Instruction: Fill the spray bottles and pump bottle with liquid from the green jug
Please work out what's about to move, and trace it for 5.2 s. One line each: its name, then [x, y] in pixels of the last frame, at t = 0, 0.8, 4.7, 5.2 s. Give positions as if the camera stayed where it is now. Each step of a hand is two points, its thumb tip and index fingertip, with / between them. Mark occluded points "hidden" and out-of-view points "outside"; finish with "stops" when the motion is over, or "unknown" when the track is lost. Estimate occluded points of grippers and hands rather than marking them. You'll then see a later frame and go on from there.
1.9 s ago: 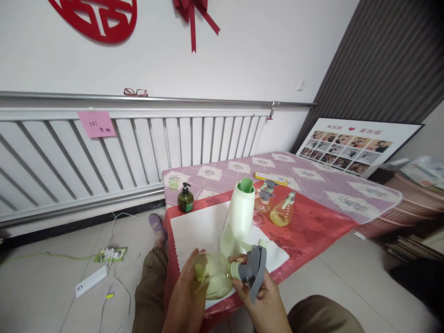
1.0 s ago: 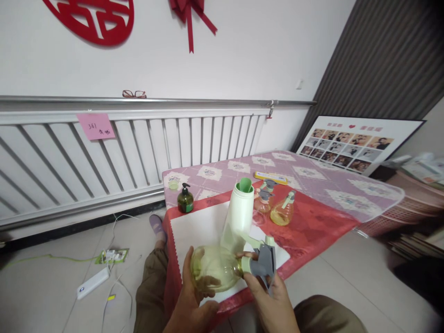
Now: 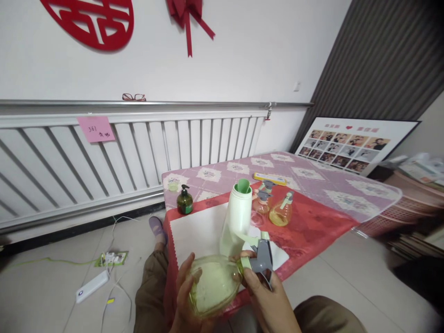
yellow-green spray bottle: [217, 282] [211, 269] [205, 197] [205, 197]
left hand: [216, 302]/[191, 271] [205, 291]/[197, 255] [205, 252]/[200, 235] [208, 259]/[206, 244]
right hand: [245, 264]/[240, 250] [220, 279]/[226, 251] [271, 232]/[271, 225] [259, 199]/[264, 196]

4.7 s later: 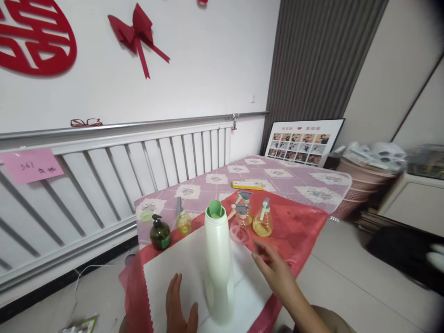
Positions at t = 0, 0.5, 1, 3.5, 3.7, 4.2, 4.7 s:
clear pink spray bottle body: [241, 229] [239, 230] [241, 237] outside outside outside outside
gray spray head with pink trigger: [241, 210] [242, 209] [248, 214] [220, 288] stops
left hand: [186, 298]/[177, 276] [192, 305]/[187, 285] [191, 306]/[189, 287] outside/[196, 315] outside/[192, 308] outside/[196, 303] outside/[185, 318]
right hand: [253, 253]/[252, 242] [237, 213]/[241, 208] [243, 219]/[244, 218] [207, 297]/[207, 281] [210, 299]/[204, 283] [216, 307]/[207, 287] [219, 301]/[212, 291]

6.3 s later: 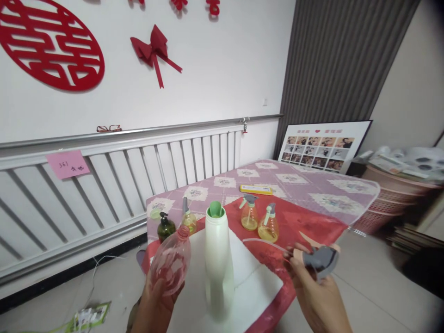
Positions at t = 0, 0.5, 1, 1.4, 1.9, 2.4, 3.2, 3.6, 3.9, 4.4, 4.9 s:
clear pink spray bottle body: hidden [178, 236] [184, 223] [185, 218] [185, 215] [184, 213] [185, 209] [186, 208] [185, 207] stops
gray spray head with pink trigger: [319, 260] [276, 264] [271, 264] stops
right hand: [291, 252]/[295, 247] [261, 256]/[259, 258] [257, 256]/[255, 256] stops

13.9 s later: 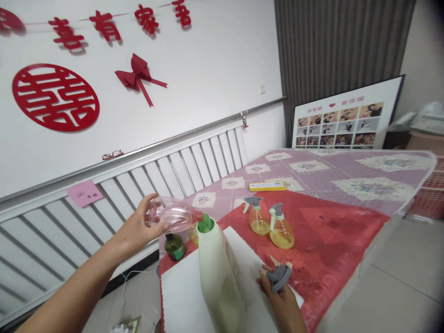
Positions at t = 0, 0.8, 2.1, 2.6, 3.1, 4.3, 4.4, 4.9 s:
clear pink spray bottle body: [173, 215] [176, 207] [161, 249] [178, 305] [173, 325] outside outside outside
gray spray head with pink trigger: [280, 277] [279, 276] [293, 282] [355, 310] hidden [203, 319] [202, 322] outside
left hand: [169, 220]/[158, 194] [178, 213]/[167, 182] [148, 252]/[155, 238] [160, 307]/[177, 296] [153, 324]/[169, 309] outside/[180, 326] outside/[179, 329] outside/[176, 330]
right hand: [262, 271]/[261, 268] [261, 271]/[261, 268] [268, 271]/[271, 268] [310, 278]/[315, 265] unknown

